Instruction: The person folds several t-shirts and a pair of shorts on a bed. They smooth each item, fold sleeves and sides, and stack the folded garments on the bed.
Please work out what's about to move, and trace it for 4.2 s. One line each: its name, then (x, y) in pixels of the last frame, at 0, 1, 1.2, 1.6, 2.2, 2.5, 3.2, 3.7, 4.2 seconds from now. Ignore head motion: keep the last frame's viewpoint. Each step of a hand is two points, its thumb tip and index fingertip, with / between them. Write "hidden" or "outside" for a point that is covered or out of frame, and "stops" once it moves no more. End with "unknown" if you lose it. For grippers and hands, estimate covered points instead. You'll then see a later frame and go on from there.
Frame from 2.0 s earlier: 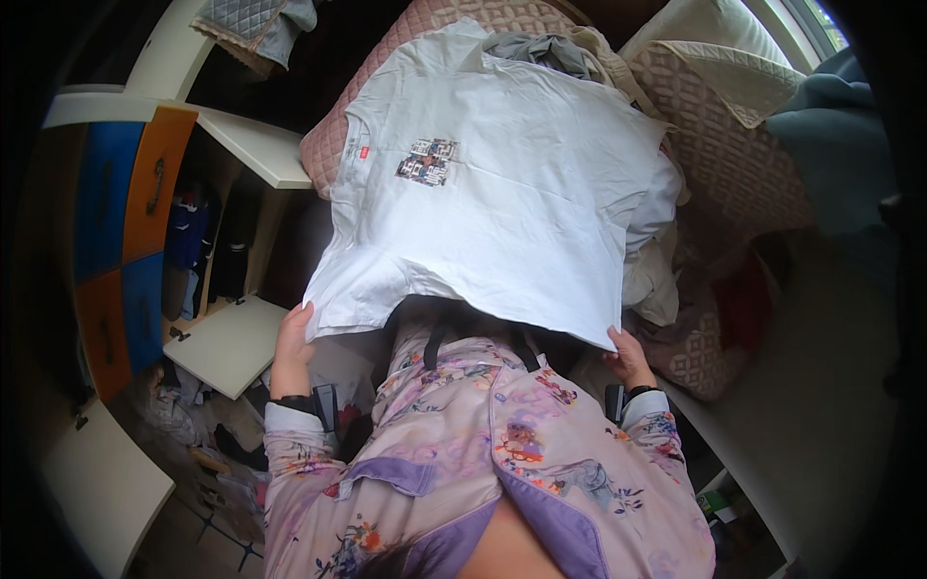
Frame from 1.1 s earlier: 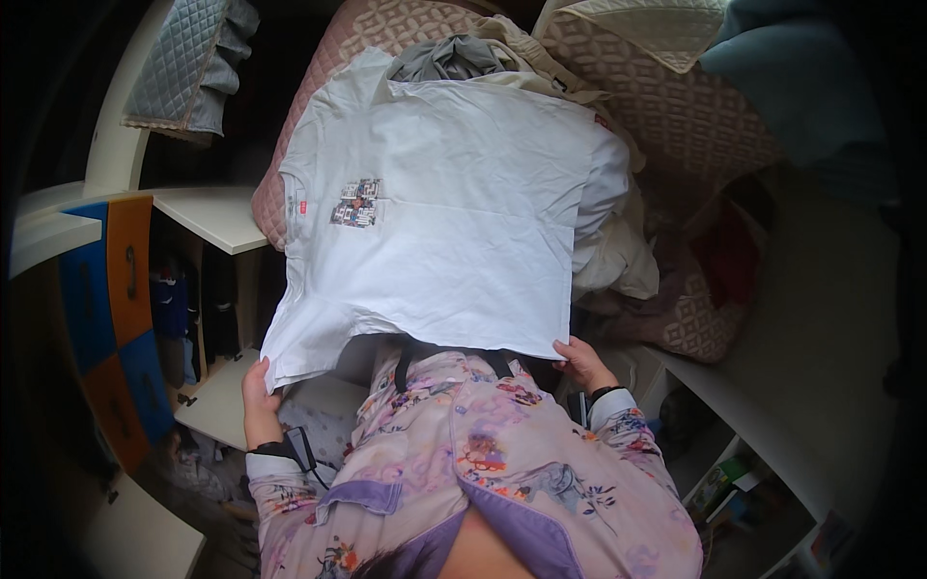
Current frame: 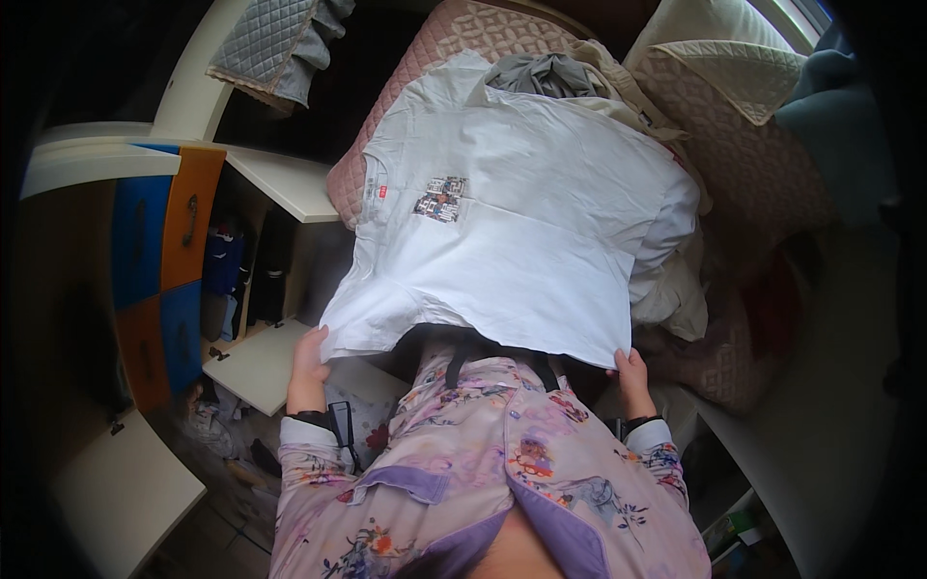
white t-shirt with square graphic print: (500, 224) (476, 191) (472, 183) (475, 182) (476, 177) (481, 176) (483, 133) (474, 141) (501, 164)
left hand: (324, 325)/(333, 320) (314, 261)/(330, 250) (319, 232)/(336, 223) (353, 258)/(372, 254) (338, 235)/(355, 229) (335, 216)/(353, 211) (341, 194)/(357, 189) (346, 202)/(357, 196) (338, 168)/(352, 167)
right hand: (617, 349)/(614, 345) (676, 304)/(667, 300) (678, 297)/(668, 296) (683, 301)/(675, 301) (686, 295)/(679, 300) (681, 302)/(674, 307) (633, 199)/(629, 205) (557, 140)/(568, 140) (566, 251)/(565, 258)

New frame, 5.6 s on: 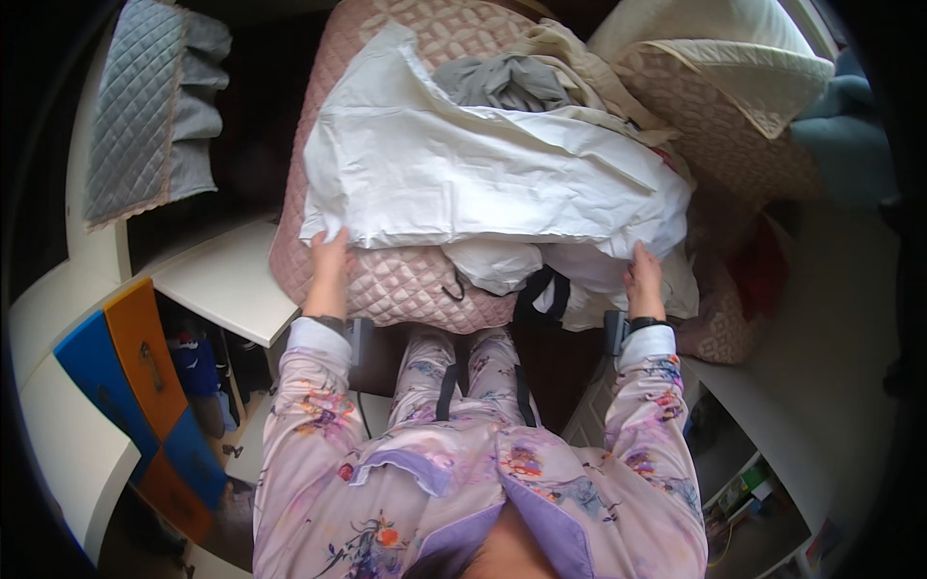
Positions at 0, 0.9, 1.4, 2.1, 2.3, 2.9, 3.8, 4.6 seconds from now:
white t-shirt with square graphic print: (485, 181) (454, 244) (451, 242) (485, 255) (467, 286) (457, 246) (438, 259) (401, 241)
left hand: (345, 227)/(325, 231) (305, 318)/(298, 307) (380, 209)/(398, 180) (342, 241)/(348, 237) (332, 369)/(341, 360) (303, 249)/(283, 242) (326, 317)/(303, 313) (330, 222)/(324, 215)
right hand: (638, 242)/(640, 248) (626, 292)/(631, 293) (613, 247)/(619, 257) (646, 348)/(642, 346) (636, 387)/(632, 388) (638, 273)/(639, 271) (606, 260)/(616, 254) (425, 174)/(424, 168)

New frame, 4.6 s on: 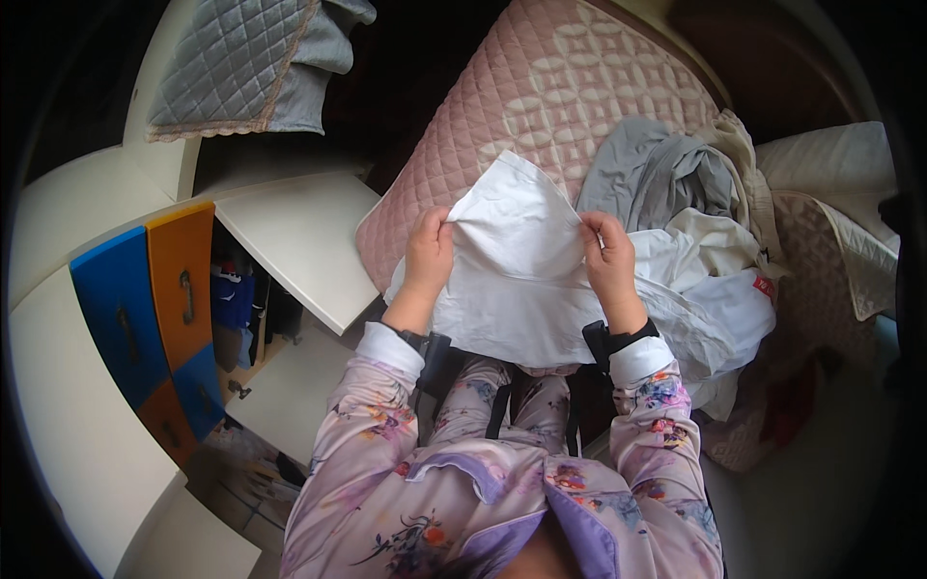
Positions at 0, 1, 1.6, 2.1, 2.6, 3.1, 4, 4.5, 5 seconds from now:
white t-shirt with square graphic print: (529, 282) (534, 296) (513, 301) (521, 303) (558, 308) (609, 360) (716, 523) outside outside
left hand: (454, 226)/(450, 216) (502, 265)/(506, 244) (439, 242)/(464, 243) (432, 236)/(434, 229) (421, 280)/(403, 258) (588, 413)/(619, 368) (728, 510)/(736, 492) outside outside
right hand: (580, 226)/(580, 218) (570, 220)/(568, 220) (534, 278)/(526, 263) (536, 312)/(538, 298) (512, 317)/(516, 293) (565, 342)/(547, 322) (714, 548)/(729, 514) (736, 577)/outside (751, 564)/outside

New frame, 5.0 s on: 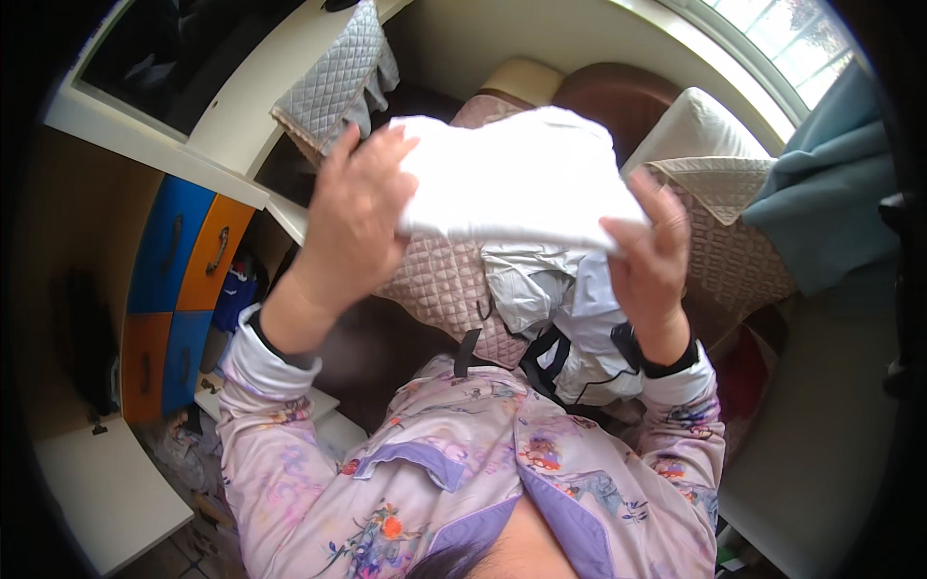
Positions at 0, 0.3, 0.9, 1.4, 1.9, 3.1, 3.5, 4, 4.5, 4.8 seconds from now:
white t-shirt with square graphic print: (510, 181) (468, 270) (466, 262) (470, 268) (454, 321) (345, 557) (304, 529) (301, 519) stops
left hand: (403, 213)/(408, 194) (425, 328)/(430, 313) (421, 262)/(400, 249) (436, 286)/(437, 287) (420, 350)/(420, 341) outside (307, 566)/(298, 560) (302, 564)/(296, 561) outside outside
right hand: (621, 237)/(612, 227) (530, 329)/(523, 324) (513, 235)/(532, 225) (505, 273)/(526, 274) (502, 310)/(497, 316) (332, 532)/(337, 527) (308, 513)/(310, 502) (326, 519)/(319, 503) (328, 556)/(333, 552) outside

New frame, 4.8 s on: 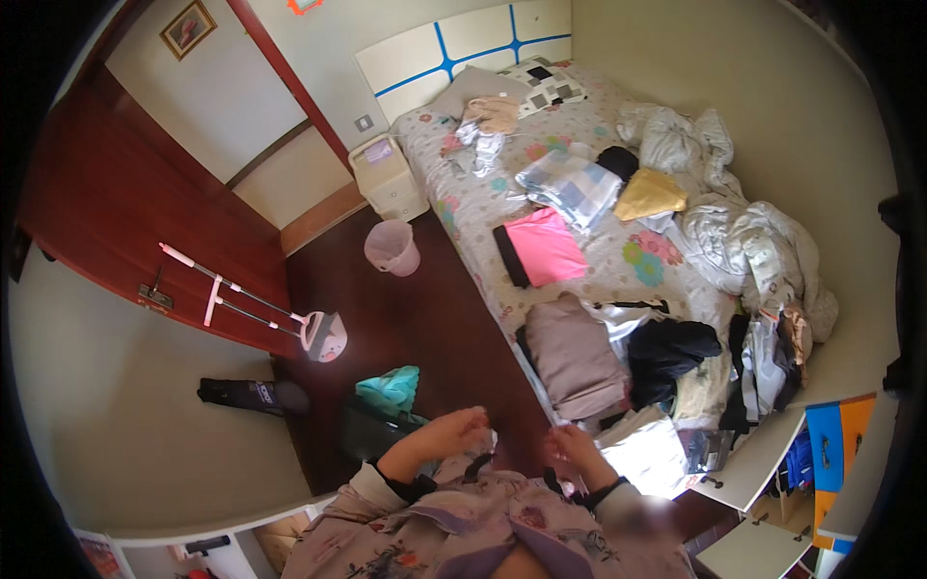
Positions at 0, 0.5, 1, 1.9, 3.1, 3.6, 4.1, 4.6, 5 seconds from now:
white t-shirt with red YOU LOVE ME stripe: (484, 151) (484, 151) (484, 151) (497, 125) (482, 39) (481, 47) (489, 59) (480, 49) (475, 49)
left hand: (480, 435)/(483, 422) (378, 260)/(390, 249) (391, 114)/(399, 117) (513, 146)/(518, 148) outside (472, 10)/(501, 19) (473, 44)/(483, 51) outside outside
right hand: (552, 427)/(549, 429) (516, 314)/(511, 316) (505, 240)/(503, 245) (461, 210)/(455, 221) (495, 78)/(520, 60) (497, 15)/(500, 17) (533, 34)/(534, 37) (592, 90)/(595, 99) (615, 90)/(616, 101)

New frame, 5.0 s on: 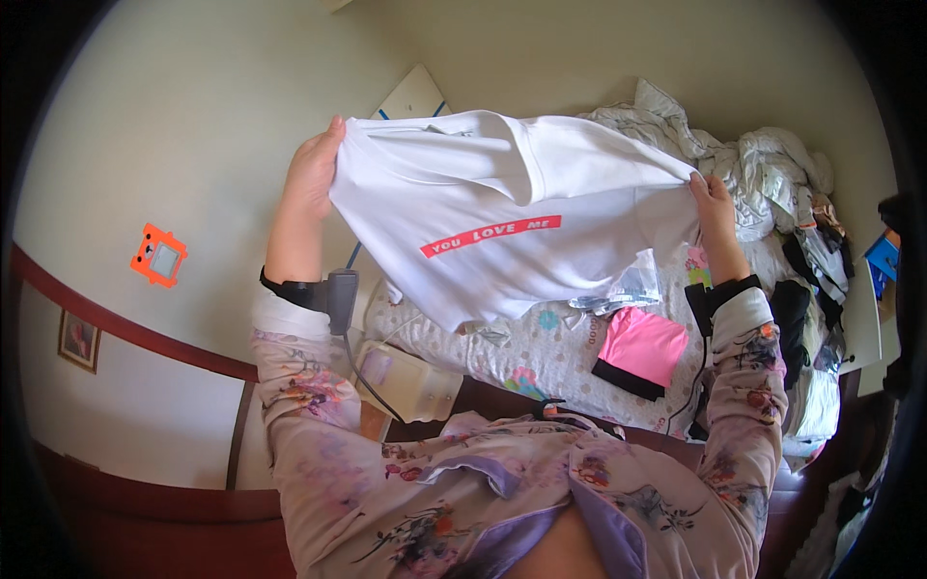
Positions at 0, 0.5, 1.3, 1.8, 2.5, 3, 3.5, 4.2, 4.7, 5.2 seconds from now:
white t-shirt with red YOU LOVE ME stripe: (500, 220) (493, 240) (488, 249) (603, 252) (673, 209) (769, 249) (852, 475) hidden hidden hidden
left hand: (338, 116)/(362, 128) (341, 97)/(366, 102) (426, 83)/(465, 101) (472, 165)/(474, 151) (522, 51)/(528, 49) (671, 44)/(680, 49) unknown
right hand: (692, 174)/(690, 183) (668, 183)/(665, 183) (536, 257)/(536, 210) (697, 140)/(680, 137) (795, 210)/(798, 199) unknown

